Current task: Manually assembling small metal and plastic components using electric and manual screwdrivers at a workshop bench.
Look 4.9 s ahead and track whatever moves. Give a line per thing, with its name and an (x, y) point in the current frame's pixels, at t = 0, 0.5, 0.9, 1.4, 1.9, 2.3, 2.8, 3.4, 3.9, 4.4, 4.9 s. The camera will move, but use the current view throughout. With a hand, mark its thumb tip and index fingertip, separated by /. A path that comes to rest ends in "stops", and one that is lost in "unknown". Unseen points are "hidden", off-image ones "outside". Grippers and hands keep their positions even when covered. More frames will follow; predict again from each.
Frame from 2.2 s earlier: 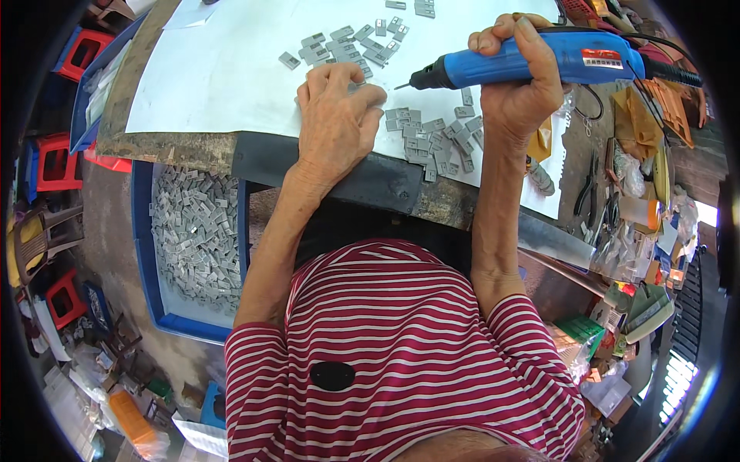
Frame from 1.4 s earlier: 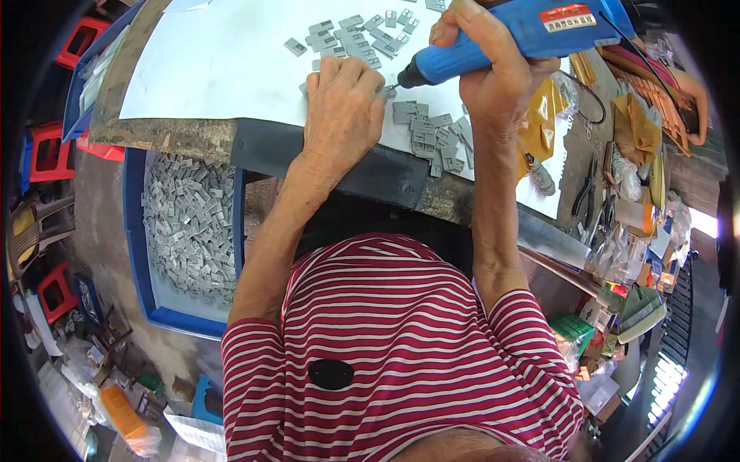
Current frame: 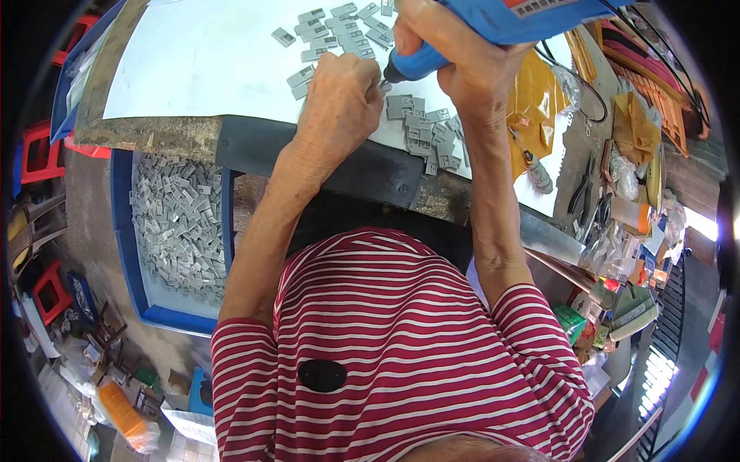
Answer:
blue electric screwdriver: (474, 25) (490, 28) (520, 38) (551, 55) (550, 54) (532, 35) (535, 40) (535, 60) (538, 65) (536, 67) (540, 70)
small gray sharpener piece: (384, 87) (384, 93) (383, 87) (382, 79) (224, 73) (153, 123) (132, 160) hidden hidden hidden hidden
left hand: (372, 88)/(373, 86) (372, 94)/(378, 85) (379, 95)/(383, 89) (378, 92)/(377, 80) (226, 78)/(218, 72) (153, 127)/(145, 123) (131, 174)/(124, 169) (378, 89)/(365, 68) (376, 83)/(369, 73) stops
right hand: (407, 4)/outside (433, 11)/outside (441, 55)/(441, 14) (501, 31)/(512, 11) (512, 29)/(518, 14) (495, 6)/outside (510, 12)/(514, 2) (547, 34)/(549, 20) (551, 38)/(549, 25) (549, 42)/(550, 27) (560, 52)/(553, 30)

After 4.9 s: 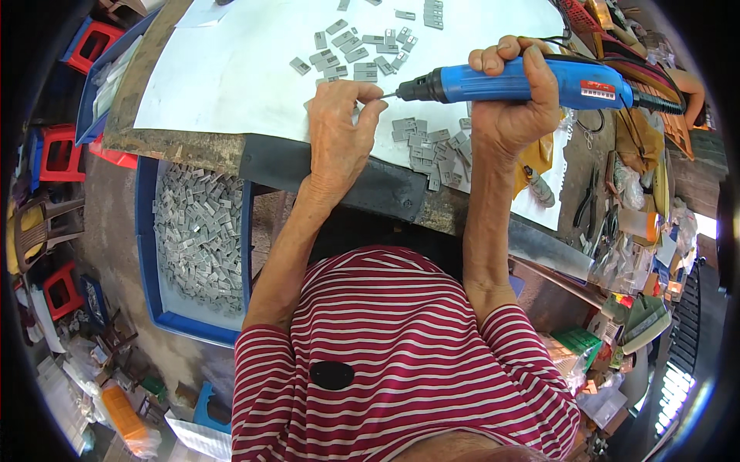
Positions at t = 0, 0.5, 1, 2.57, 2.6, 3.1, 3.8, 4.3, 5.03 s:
blue electric screwdriver: (520, 83) (555, 101) (556, 107) (558, 114) (558, 114) (545, 95) (543, 98) (540, 97) (493, 57)
small gray sharpener piece: hidden hidden hidden hidden hidden (348, 110) (373, 116) (380, 122) (385, 122)
left hand: (381, 106)/(377, 98) (387, 108)/(394, 99) (380, 103)/(394, 101) (375, 98)/(393, 97) (373, 98)/(390, 96) (345, 121)/(346, 110) (368, 128)/(374, 114) (371, 130)/(376, 117) (379, 124)/(378, 118)
right hand: (536, 63)/(529, 44) (592, 89)/(583, 63) (591, 99)/(579, 64) (590, 112)/(588, 70) (593, 112)/(589, 70) (565, 83)/(562, 50) (559, 83)/(557, 54) (540, 71)/(535, 47) (448, 31)/(456, 16)

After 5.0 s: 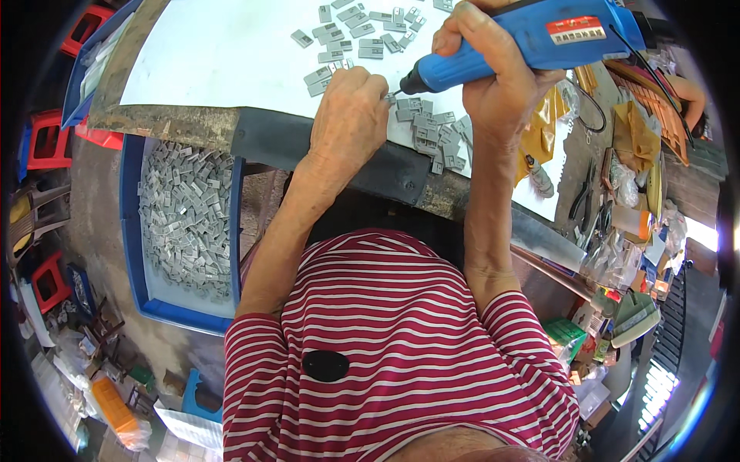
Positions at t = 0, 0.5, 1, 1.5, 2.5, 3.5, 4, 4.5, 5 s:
blue electric screwdriver: (520, 42) (508, 38) (505, 38) (488, 36) (561, 71) (535, 45) (549, 78) (553, 86) (557, 89)
right hand: (479, 9)/outside (465, 12)/outside (461, 11)/outside (420, 24)/(444, 1) (533, 52)/(528, 21) (512, 15)/(518, 12) (554, 45)/(555, 37) (567, 60)/(555, 46) (583, 69)/(566, 49)

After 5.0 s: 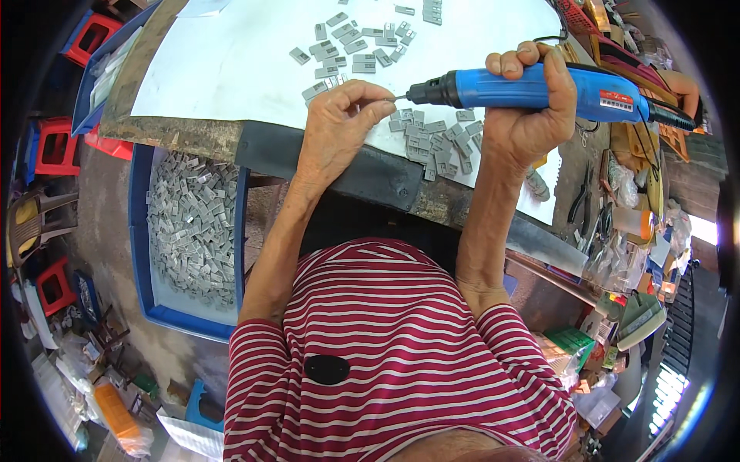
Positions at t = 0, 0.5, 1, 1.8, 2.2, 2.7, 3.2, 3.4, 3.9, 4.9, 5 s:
blue electric screwdriver: (536, 89) (540, 97) (541, 105) (548, 102) (538, 95) (534, 96) (537, 101) (539, 103) (515, 60) (466, 40) (465, 40)
small gray sharpener piece: (340, 90) (340, 90) (340, 90) (342, 90) (343, 90) (348, 89) (363, 103) (374, 104) (382, 110) stops
left hand: (389, 109)/(390, 103) (394, 112)/(396, 105) (395, 116)/(398, 112) (341, 98)/(345, 87) (335, 98)/(337, 80) (348, 100)/(350, 77) (366, 114)/(361, 94) (368, 114)/(363, 99) (374, 116)/(379, 107) stops
right hand: (560, 66)/(543, 48) (564, 76)/(562, 58) (562, 81)/(553, 59) (567, 78)/(561, 60) (549, 71)/(548, 52) (546, 74)/(545, 56) (545, 77)/(545, 58) (545, 77)/(546, 58) (499, 32)/(497, 20) (474, 31)/(463, 12) (474, 31)/(463, 12)

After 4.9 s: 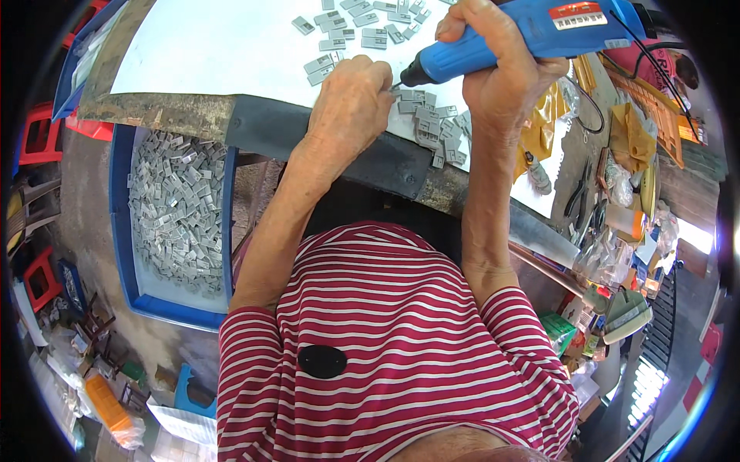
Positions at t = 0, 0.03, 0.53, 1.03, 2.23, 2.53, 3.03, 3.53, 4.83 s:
blue electric screwdriver: (518, 32) (515, 32) (506, 31) (473, 22) (598, 90) (584, 86) (562, 91) (534, 77) (518, 73)
small gray sharpener piece: (393, 94) (393, 94) (394, 92) (394, 93) (390, 89) (387, 89) (388, 87) (391, 74) (387, 69)
left hand: (388, 96)/(382, 88) (386, 95)/(381, 87) (386, 94)/(381, 83) (387, 96)/(382, 89) (385, 94)/(376, 84) (385, 95)/(381, 78) (386, 93)/(380, 81) (387, 83)/(379, 75) (388, 77)/(383, 68)
right hand: (531, 26)/(518, 3) (531, 26)/(518, 3) (500, 4)/outside (423, 9)/outside (549, 50)/(556, 24) (581, 49)/(567, 36) (546, 59)/(530, 57) (521, 56)/(515, 61) (534, 179)/(538, 165)

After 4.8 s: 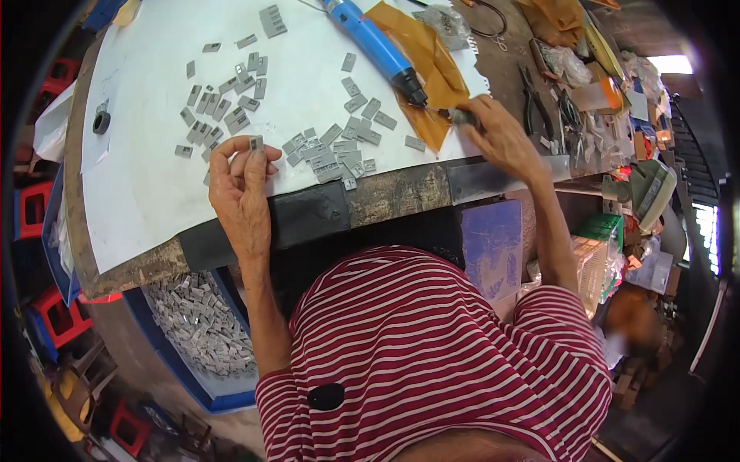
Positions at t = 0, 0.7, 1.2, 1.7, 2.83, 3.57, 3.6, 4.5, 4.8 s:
manual screwdriver with gray wrapped handle: (459, 117) (364, 150) (318, 155) (317, 153) (325, 154) (230, 123) (238, 115) (230, 130) (264, 112)
small gray sharpener piece: (256, 143) (274, 134) (265, 133) (267, 133) (275, 139) (256, 140) (257, 138) (270, 139) (269, 140)
left hand: (260, 150)/(254, 143) (276, 140)/(278, 130) (269, 140)/(269, 128) (271, 141)/(271, 128) (277, 142)/(274, 133) (265, 142)/(263, 140) (263, 143)/(262, 140) (276, 142)/(277, 136) (274, 145)/(273, 139)
right hand: (469, 127)/(466, 110) (391, 153)/(372, 145) (340, 154)/(329, 158) (337, 152)/(327, 161) (334, 162)/(336, 154) (255, 103)/(265, 80) (260, 98)/(273, 77) (294, 119)/(266, 104) (301, 109)/(293, 79)

